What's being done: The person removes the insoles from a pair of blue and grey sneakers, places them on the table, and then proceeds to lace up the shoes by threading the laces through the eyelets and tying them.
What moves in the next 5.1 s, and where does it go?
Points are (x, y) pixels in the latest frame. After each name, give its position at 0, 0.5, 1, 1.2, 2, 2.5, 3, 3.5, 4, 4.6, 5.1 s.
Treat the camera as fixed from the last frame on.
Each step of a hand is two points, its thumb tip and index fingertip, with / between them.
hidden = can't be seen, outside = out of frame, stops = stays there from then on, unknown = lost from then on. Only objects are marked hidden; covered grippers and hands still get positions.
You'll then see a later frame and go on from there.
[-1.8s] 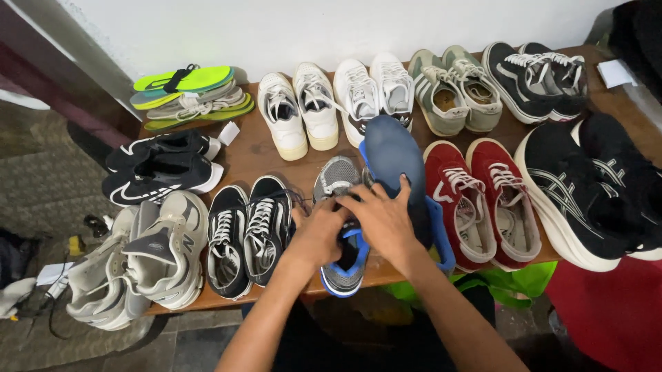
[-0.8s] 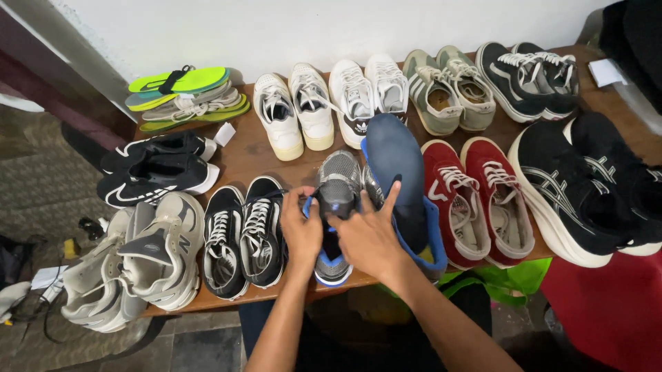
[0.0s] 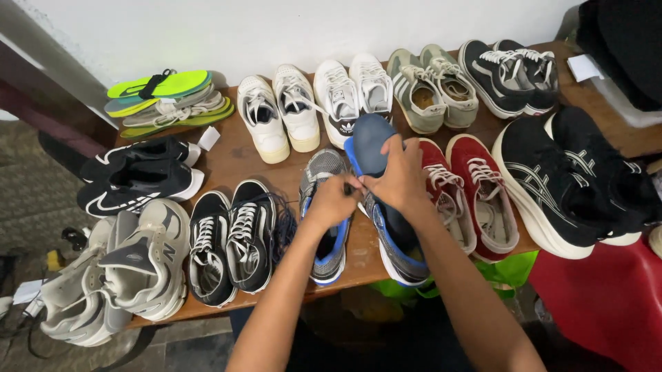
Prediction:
grey and blue sneaker: (397, 229) (397, 229) (384, 224) (378, 225) (378, 221) (385, 219) (382, 219) (382, 220) (390, 218) (385, 215) (392, 211)
dark blue insole: (381, 165) (378, 162) (430, 238) (417, 251) (405, 236) (404, 216) (399, 205) (398, 199) (397, 212) hidden hidden
left hand: (361, 192)/(362, 187) (352, 169)/(347, 152) (370, 184)/(366, 142) (373, 181)/(381, 148) (375, 181)/(393, 171) (386, 186)/(403, 182) (385, 183)/(403, 186) (385, 183)/(402, 184) (385, 182)/(403, 183) (386, 217)/(409, 191) (398, 213)/(404, 195)
right hand: (362, 183)/(387, 155) (366, 187)/(385, 163) (394, 193)/(398, 174) (395, 225)/(400, 226) (381, 235)/(408, 214) (407, 248)/(416, 244) (396, 236)/(402, 231) (391, 219)/(397, 220) (410, 242)/(400, 246) (401, 226)/(403, 226) (411, 215)/(424, 205)

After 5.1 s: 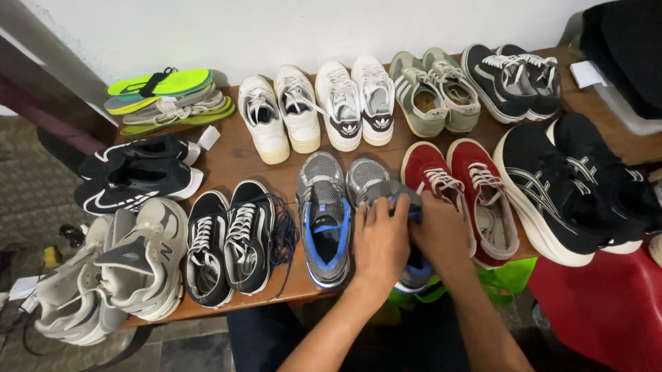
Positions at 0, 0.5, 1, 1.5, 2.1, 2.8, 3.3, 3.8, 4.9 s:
grey and blue sneaker: (326, 219) (326, 219) (326, 219) (322, 202) (322, 209) (328, 217) stops
dark navy shoelace: (283, 235) (283, 235) (283, 235) (283, 235) (283, 235) (283, 235) (283, 235) (283, 235) (317, 239)
left hand: (397, 217)/(403, 198) (387, 232)/(392, 229) (394, 231)/(395, 218) (356, 220)/(349, 206) (344, 285)/(344, 242) (327, 248)/(332, 228) (319, 249)/(334, 231) (332, 244)/(337, 247) (304, 242)/(311, 235)
right hand: (410, 219)/(423, 209) (415, 206)/(415, 199) (404, 207)/(407, 198) (385, 241)/(374, 220) (370, 257)/(379, 237) (410, 234)/(400, 229) (339, 306)/(348, 270) (339, 281)/(343, 265) (355, 274)/(366, 230)

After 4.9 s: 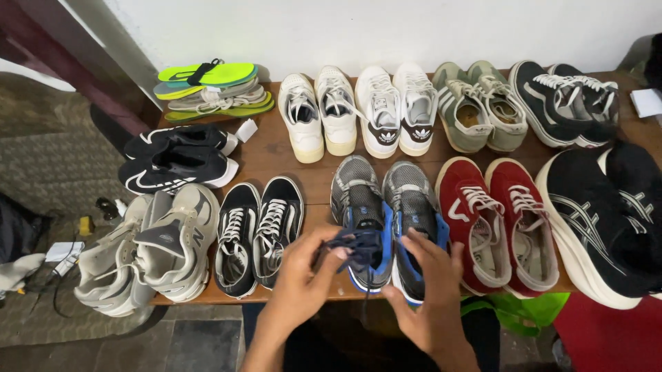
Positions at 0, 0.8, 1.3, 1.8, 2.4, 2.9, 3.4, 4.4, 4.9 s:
dark navy shoelace: (354, 246) (292, 199) (275, 192) (331, 196) (339, 151) (371, 141) (365, 147) (364, 170) (364, 168)
dark navy shoelace: (354, 246) (503, 253) (531, 146) (559, 35) (467, 125) stops
left hand: (343, 249)/(349, 242) (218, 167)/(219, 177) (255, 175)/(258, 174) (318, 205)/(328, 200) (242, 148)/(250, 177) (161, 141)/(167, 164) (130, 150)/(124, 135) (376, 195)/(371, 193) (377, 197)/(371, 185)
right hand: (386, 287)/(404, 243) (565, 213)/(548, 217) unknown

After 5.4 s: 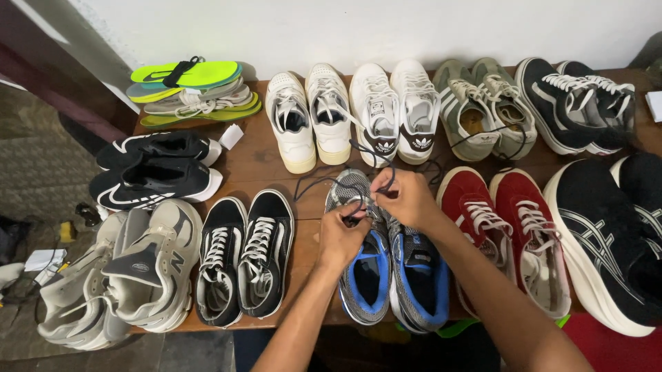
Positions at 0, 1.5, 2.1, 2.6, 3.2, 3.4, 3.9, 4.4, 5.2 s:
grey and blue sneaker: (360, 251) (360, 251) (360, 251) (360, 251) (360, 251) (360, 251) (360, 251) (360, 251) (368, 273)
dark navy shoelace: (357, 188) (343, 228) (327, 229) (318, 192) (346, 187) (354, 206) (362, 206) (343, 204) (346, 208)
left hand: (372, 221)/(365, 206) (324, 277)/(324, 279) (290, 253)/(308, 263) (233, 238)/(259, 233) (271, 233)/(284, 250) (282, 239)/(288, 254) (276, 243)/(280, 257) (313, 200)/(319, 195) (325, 211)/(330, 208)
right hand: (374, 196)/(371, 189) (382, 209)/(376, 205) (351, 179)/(362, 176) (370, 167)/(359, 165) (490, 106)/(465, 114) (531, 86)/(524, 103) (552, 95)/(553, 87) (376, 205)/(388, 214) (361, 296)/(365, 285)

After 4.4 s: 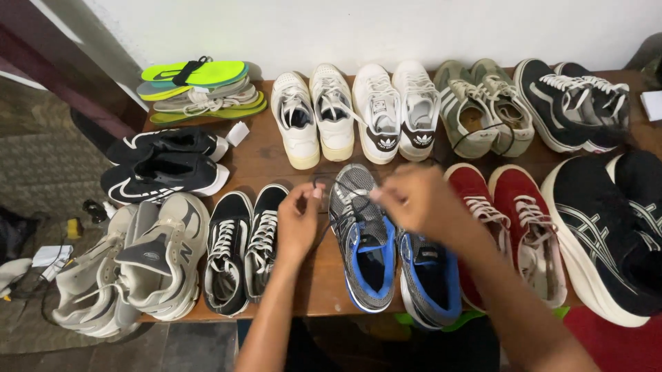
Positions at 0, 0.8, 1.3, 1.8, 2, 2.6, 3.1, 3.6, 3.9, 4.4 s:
grey and blue sneaker: (363, 238) (370, 262) (367, 266) (365, 270) (365, 271) (368, 273) (369, 275) (365, 281) stops
dark navy shoelace: (346, 196) (350, 200) (346, 212) (343, 227) (345, 230) (344, 224) (340, 231) (335, 229) (335, 229) (341, 228)
left hand: (318, 193)/(323, 188) (329, 202)/(334, 200) (328, 222)/(332, 216) (340, 232)/(338, 232) (341, 232)/(338, 230) (343, 234)/(337, 233) (348, 247)/(339, 240) (350, 244)/(337, 239) (344, 246)/(333, 243) (341, 240)/(338, 247)
right hand: (379, 197)/(390, 206) (364, 284)/(368, 274) (361, 284)/(365, 278) (352, 273)/(359, 259) (367, 246)/(366, 244) (360, 240)/(362, 240) (351, 243)/(355, 242) (350, 239)/(354, 244) (351, 246)/(355, 244) (353, 246)/(352, 242)

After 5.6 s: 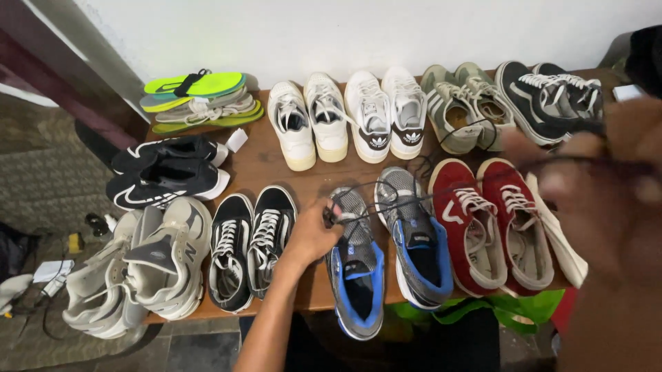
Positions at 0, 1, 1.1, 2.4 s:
dark navy shoelace: (414, 198) (311, 218) (310, 220) (345, 214)
left hand: (339, 227)/(341, 214) (142, 180)/(192, 167) (98, 187)/(151, 154) (342, 225)/(329, 225)
right hand: (617, 172)/(623, 189) (365, 223)/(366, 235) (400, 190)/(390, 203) (355, 223)/(352, 207)

